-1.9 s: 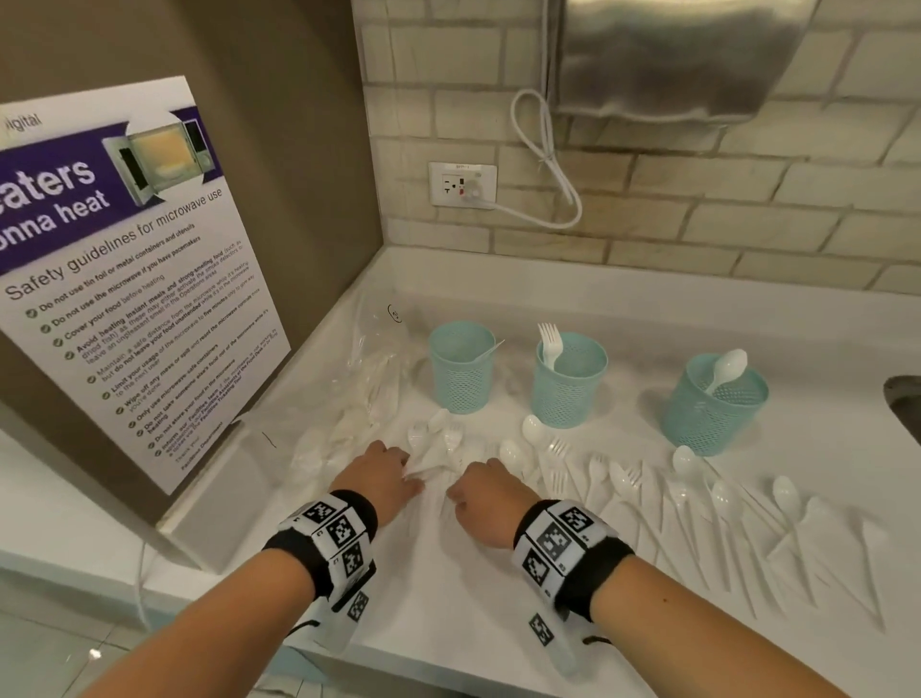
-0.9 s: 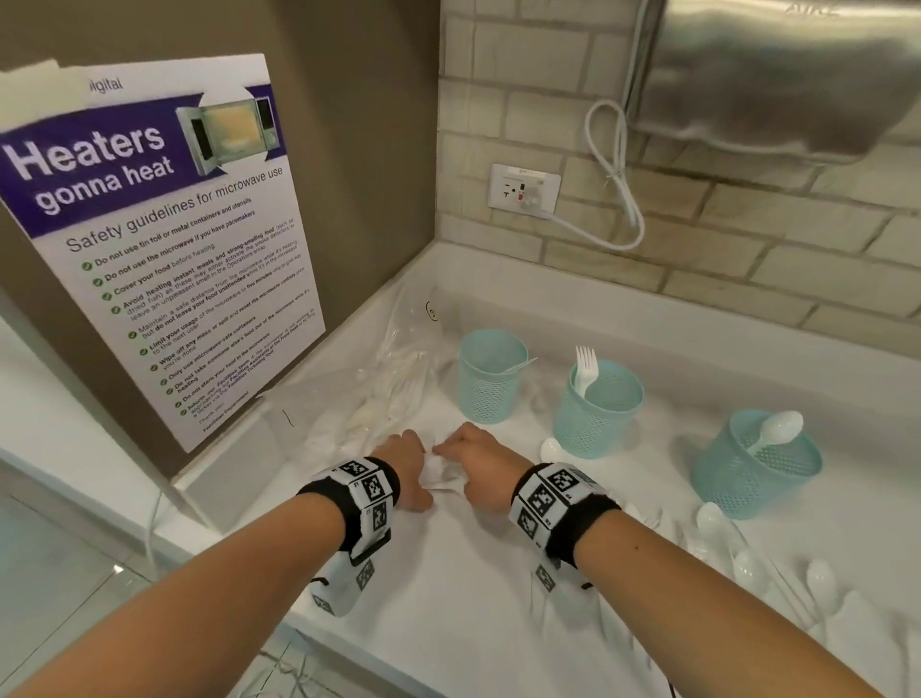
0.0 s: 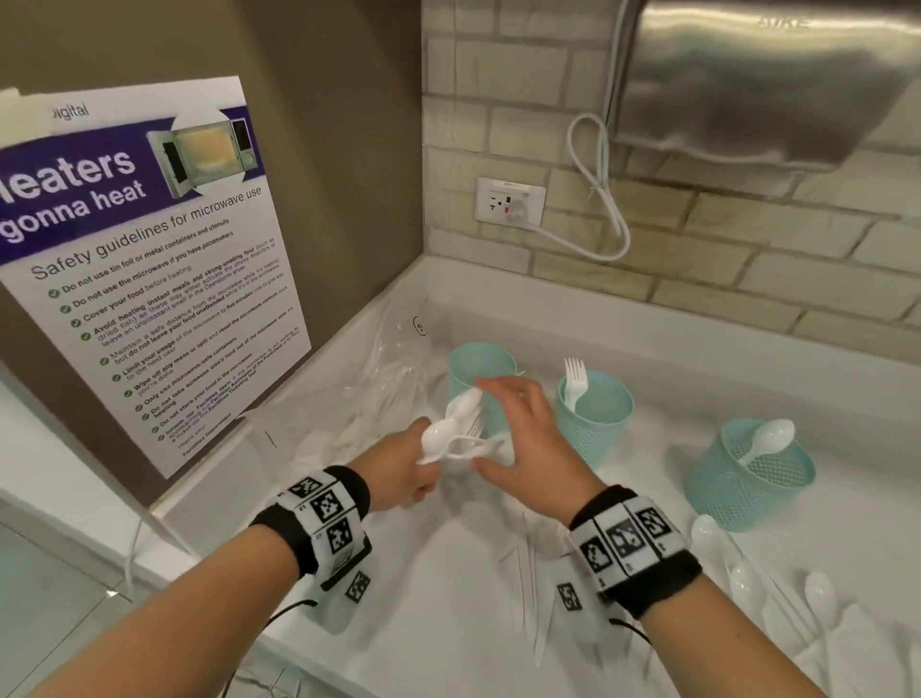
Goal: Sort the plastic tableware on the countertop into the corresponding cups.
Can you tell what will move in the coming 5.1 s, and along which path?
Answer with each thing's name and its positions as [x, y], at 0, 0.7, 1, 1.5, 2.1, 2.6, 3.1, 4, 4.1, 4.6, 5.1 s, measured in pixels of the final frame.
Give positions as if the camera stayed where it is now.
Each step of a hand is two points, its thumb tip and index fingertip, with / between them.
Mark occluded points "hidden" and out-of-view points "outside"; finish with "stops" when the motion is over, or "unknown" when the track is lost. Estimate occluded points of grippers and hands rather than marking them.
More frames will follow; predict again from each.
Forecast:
bunch of white plastic cutlery: [456, 435] [504, 384] [504, 389] [442, 368] [459, 361] [511, 361] [549, 364] [565, 364] [568, 362] [543, 344] [531, 356]
white plastic knife: hidden hidden [532, 366] [565, 274] hidden hidden hidden hidden hidden hidden hidden
white plastic fork: hidden hidden hidden hidden [498, 333] [615, 335] [608, 387] hidden hidden hidden hidden
white plastic fork: hidden hidden hidden hidden hidden hidden hidden [657, 341] [628, 352] [675, 330] [660, 329]
white plastic fork: hidden hidden hidden hidden hidden hidden hidden hidden hidden [591, 362] [583, 381]
left hand: [439, 464]/[442, 448] [515, 411]/[530, 419] [513, 412]/[521, 420] [448, 386]/[453, 372] [478, 373]/[484, 393] [536, 372]/[546, 380] [559, 378]/[540, 387] [577, 377]/[570, 392] [579, 372]/[580, 395] [566, 357]/[582, 385] [558, 370]/[540, 381]
right hand: [474, 456]/[477, 377] [557, 348]/[547, 334] [537, 350]/[545, 352] [622, 230]/[620, 232] [500, 318]/[475, 331] [650, 267]/[626, 290] [619, 345]/[623, 323] [626, 352]/[623, 319] [602, 364]/[592, 334] [636, 324]/[640, 326] [644, 321]/[633, 321]

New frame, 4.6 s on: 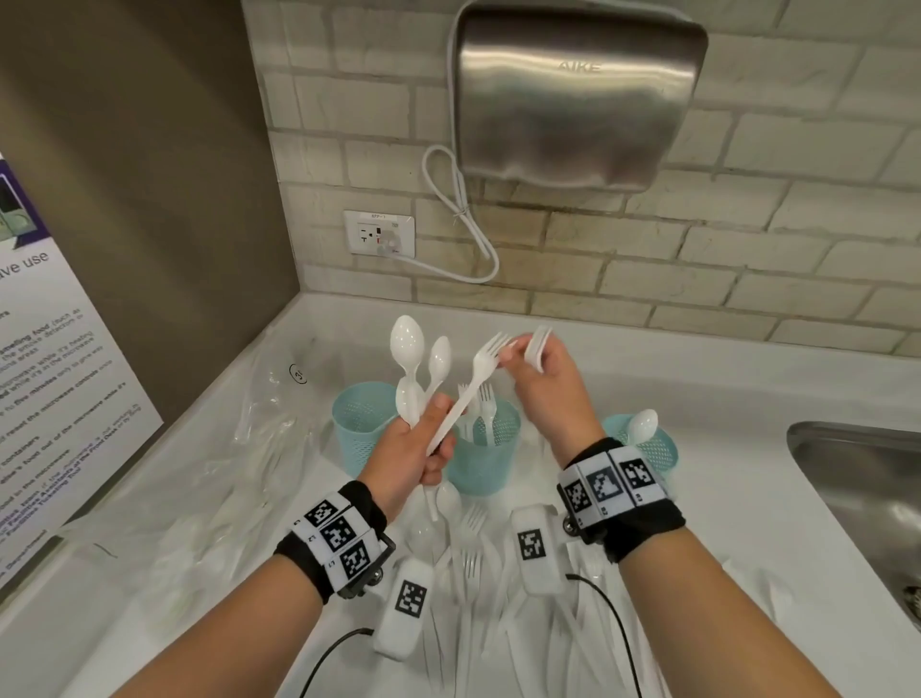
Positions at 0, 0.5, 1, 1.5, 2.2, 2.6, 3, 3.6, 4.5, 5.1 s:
bunch of white plastic cutlery: [420, 380] [413, 392] [455, 395] [531, 422] [671, 390] [637, 435] [643, 439] stops
bunch of white plastic cutlery: [468, 576] [468, 576] [468, 576] [468, 576] [468, 576] [537, 603] [512, 586] [455, 562] [440, 551] [440, 499]
left hand: [442, 391]/[463, 416] [439, 404]/[427, 415] [460, 418]/[454, 435] [545, 459]/[542, 416] [520, 508]/[514, 511] [541, 603]/[502, 571] [507, 586]/[488, 574] [438, 569]/[418, 595] [424, 590]/[405, 529] [422, 542]/[412, 519]
right hand: [503, 348]/[506, 350] [512, 344]/[503, 343] [531, 351]/[505, 342] [523, 411]/[513, 413] [665, 387]/[689, 383] [638, 438]/[662, 412] [556, 596]/[552, 577] [481, 603]/[474, 587] [458, 590]/[436, 531] [440, 525]/[473, 442]

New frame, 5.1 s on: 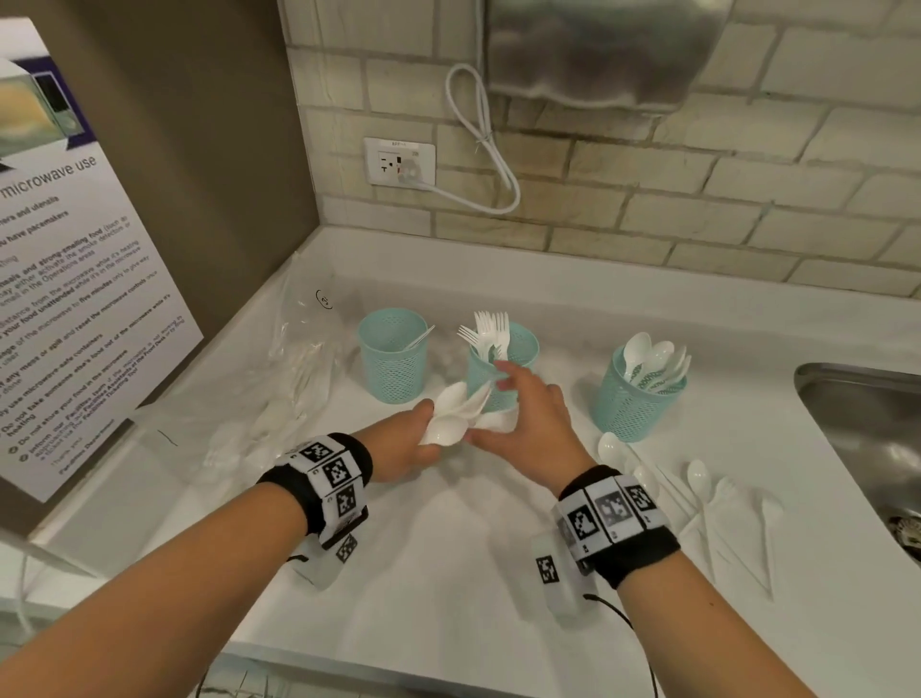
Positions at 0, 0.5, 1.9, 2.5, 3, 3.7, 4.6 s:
bunch of white plastic cutlery: [460, 413] [446, 368] [366, 311] [349, 299] [411, 310] [454, 324] [465, 316]
bunch of white plastic forks: hidden hidden hidden [441, 265] [516, 225] [581, 206] [496, 339]
left hand: [444, 449]/[434, 430] [451, 404]/[437, 412] [387, 322]/[405, 342] [374, 317]/[367, 318] [427, 323]/[427, 328] [472, 334]/[467, 328] [473, 346]/[461, 325]
right hand: [462, 430]/[493, 360] [490, 348]/[554, 308] [427, 284]/[438, 301] [405, 261]/[422, 276] [506, 210]/[503, 204] [559, 200]/[561, 201] [504, 319]/[514, 292]

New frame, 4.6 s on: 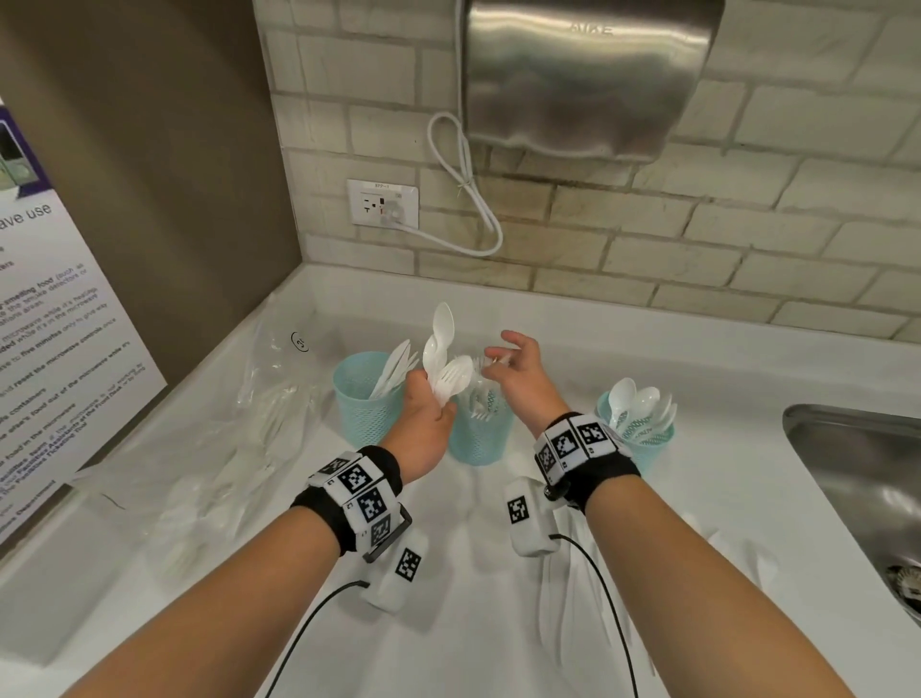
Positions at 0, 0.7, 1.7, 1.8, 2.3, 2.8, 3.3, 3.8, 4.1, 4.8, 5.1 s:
bunch of white plastic cutlery: [443, 363] [443, 349] [548, 357] [591, 348] [661, 401] [644, 411] stops
bunch of white plastic cutlery: [590, 597] [590, 597] [590, 597] [590, 597] [590, 597] [654, 574] [630, 574] [614, 546] [616, 545] [606, 554] [609, 556]
white plastic fork: [455, 379] [491, 332] hidden hidden hidden hidden hidden hidden hidden hidden hidden
left hand: [451, 394]/[439, 372] [459, 388]/[451, 378] [539, 401]/[539, 402] [567, 409]/[564, 412] [588, 525]/[543, 493] [631, 595]/[547, 513] [607, 584]/[556, 532] [614, 623]/[549, 531] [588, 602]/[557, 521] [574, 576]/[559, 531] [570, 569]/[559, 530]
right hand: [484, 365]/[495, 336] [518, 297]/[515, 312] [528, 360]/[528, 382] [576, 348]/[577, 358] [642, 397]/[654, 401] [729, 543]/[741, 533] [671, 605]/[657, 566] [647, 586]/[612, 570] [635, 581]/[631, 504] [618, 576]/[625, 536] [655, 530]/[636, 514]

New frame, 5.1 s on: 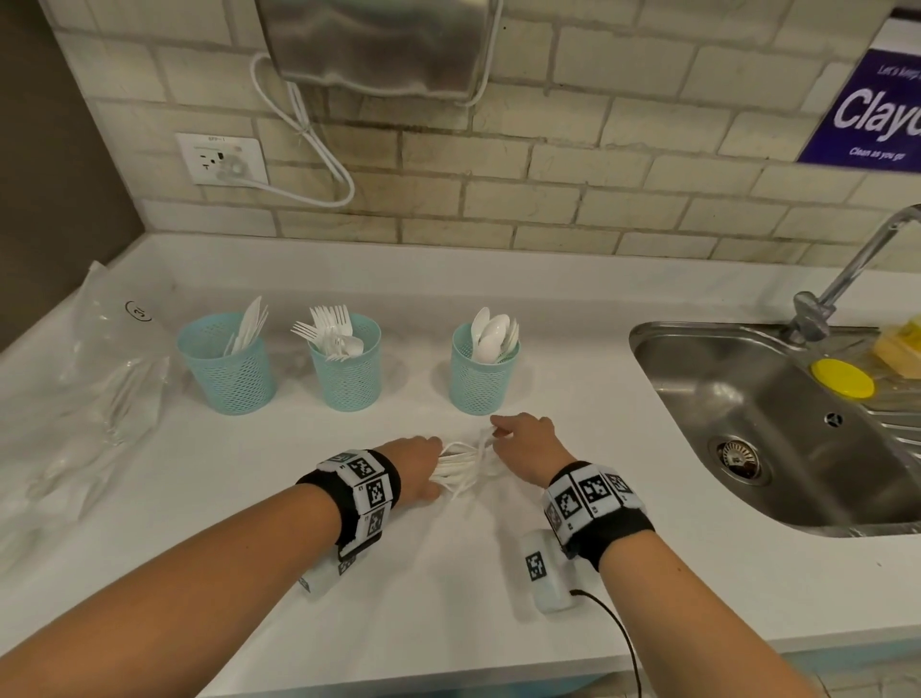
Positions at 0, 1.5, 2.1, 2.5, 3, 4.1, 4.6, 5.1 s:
bunch of white plastic cutlery: [463, 463] [381, 347] [395, 317] [392, 298] [396, 300] [398, 293] stops
white plastic spoons: hidden [420, 321] [464, 270] [463, 284] [474, 266] [471, 340] hidden hidden
white plastic spoon: hidden hidden hidden hidden hidden hidden [419, 292] [465, 251]
left hand: [438, 485]/[430, 455] [417, 394]/[411, 392] [422, 360]/[416, 360] [433, 345]/[425, 323] [428, 347]/[420, 345] [417, 338]/[430, 331] [420, 340]/[423, 341] [426, 330]/[418, 335]
right hand: [505, 435]/[494, 427] [410, 323]/[423, 309] [455, 265]/[463, 251] [462, 273]/[466, 270] [486, 243]/[479, 252] [471, 277]/[490, 276] [422, 296]/[431, 293] [487, 226]/[473, 233]

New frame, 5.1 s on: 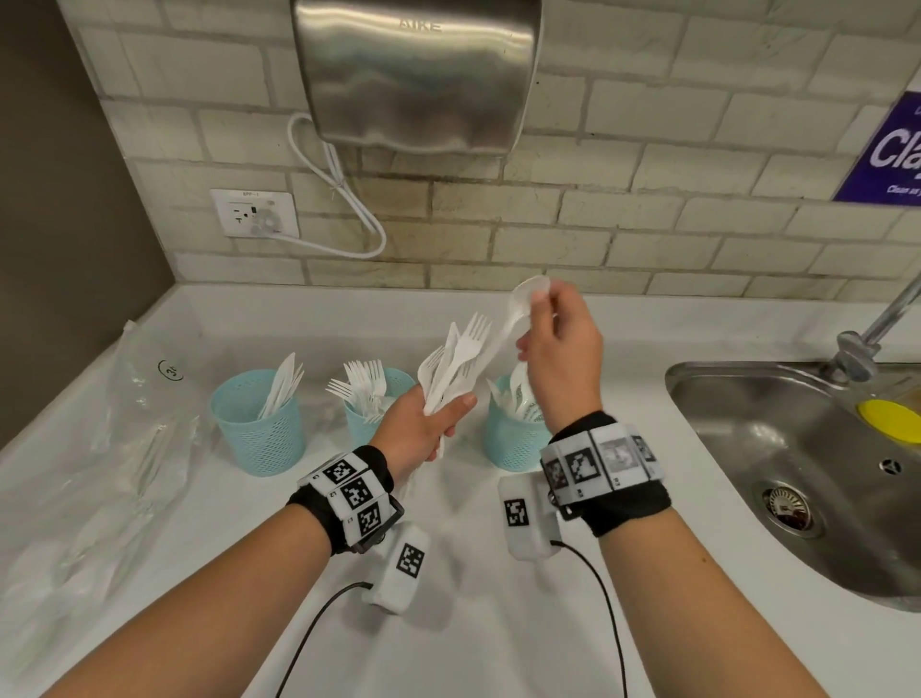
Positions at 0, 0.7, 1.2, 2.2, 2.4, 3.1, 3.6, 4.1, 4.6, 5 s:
bunch of white plastic cutlery: [450, 368] [452, 370] [428, 361] [316, 356] [295, 356] [303, 368] [311, 373] [301, 371] [285, 385] [279, 366]
few white plastic forks: hidden [484, 339] [536, 302] [400, 313] [421, 288] [387, 376] [355, 401] stops
left hand: [471, 392]/[461, 396] [475, 388]/[464, 382] [438, 369]/[442, 389] [326, 365]/[347, 389] [299, 361]/[332, 390] [326, 379]/[344, 394] [335, 376]/[343, 393] [323, 371]/[335, 373] [298, 398]/[294, 411] [262, 395]/[284, 418]
right hand: [539, 289]/[523, 295] [479, 341]/[481, 345] [527, 294]/[524, 295] [362, 309]/[383, 336] [388, 285]/[398, 287] [397, 353]/[380, 336] [319, 336]/[312, 336] [332, 340]/[314, 347] [272, 345]/[292, 349] [269, 286]/[290, 294]

